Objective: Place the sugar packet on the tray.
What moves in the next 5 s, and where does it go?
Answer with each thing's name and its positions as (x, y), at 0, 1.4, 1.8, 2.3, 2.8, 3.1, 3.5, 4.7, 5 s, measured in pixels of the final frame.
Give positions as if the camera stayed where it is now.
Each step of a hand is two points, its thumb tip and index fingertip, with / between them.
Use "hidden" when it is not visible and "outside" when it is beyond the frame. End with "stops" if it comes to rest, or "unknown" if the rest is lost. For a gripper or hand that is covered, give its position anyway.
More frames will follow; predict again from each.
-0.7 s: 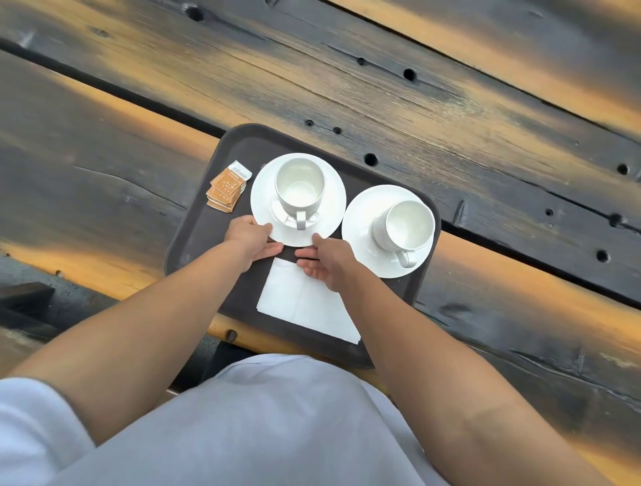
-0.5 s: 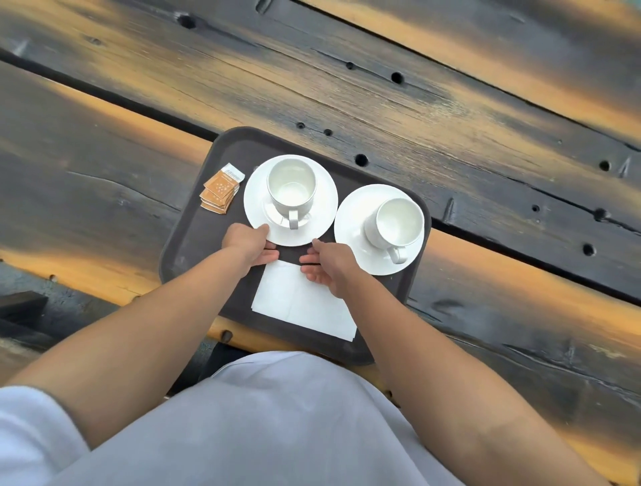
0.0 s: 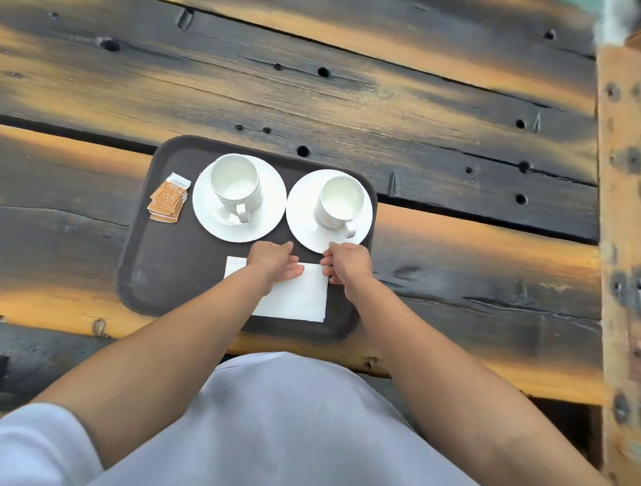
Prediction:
left hand: (291, 245)/(288, 250) (299, 243)/(299, 247) (241, 245)/(246, 249) (229, 236)/(234, 239) (229, 234)/(227, 239) (229, 236)/(229, 239) (206, 239)/(208, 245) (166, 225)/(156, 220) (160, 229)/(162, 219)
right hand: (333, 246)/(326, 256) (321, 250)/(327, 263) (252, 232)/(264, 234) (229, 217)/(240, 229) (222, 211)/(235, 225) (223, 213)/(236, 227) (219, 232)/(236, 252) (171, 187)/(169, 190) (170, 190)/(170, 185)

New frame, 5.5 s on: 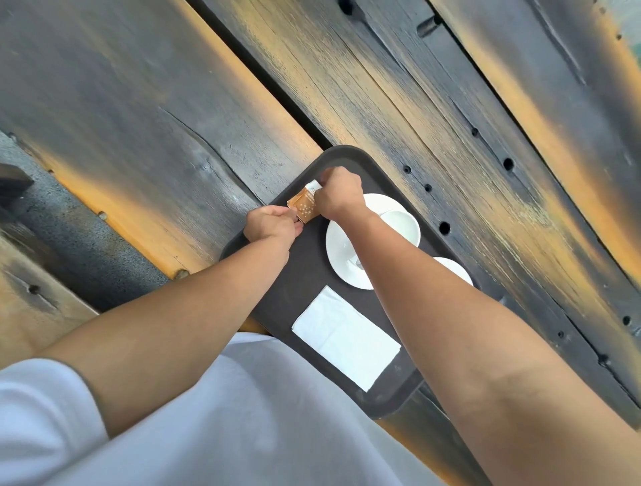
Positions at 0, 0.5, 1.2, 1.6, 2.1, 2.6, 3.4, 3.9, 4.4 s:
white paper napkin: (346, 337) (346, 337) (345, 344) (351, 347) (355, 342) (353, 342) (360, 337) stops
left hand: (295, 213)/(294, 213) (287, 239)/(297, 241) (306, 303)/(307, 294) (312, 317)/(317, 317) (319, 302)/(319, 306) (317, 302)/(315, 309) (294, 212)/(296, 207) (306, 193)/(312, 181) (305, 191)/(317, 179)
right hand: (326, 192)/(322, 188) (349, 222)/(340, 221) (390, 366)/(388, 355) (380, 376)/(385, 371) (394, 371)/(394, 374) (392, 374)/(385, 373) (317, 270)/(318, 260) (308, 225)/(314, 215) (312, 213)/(316, 212)

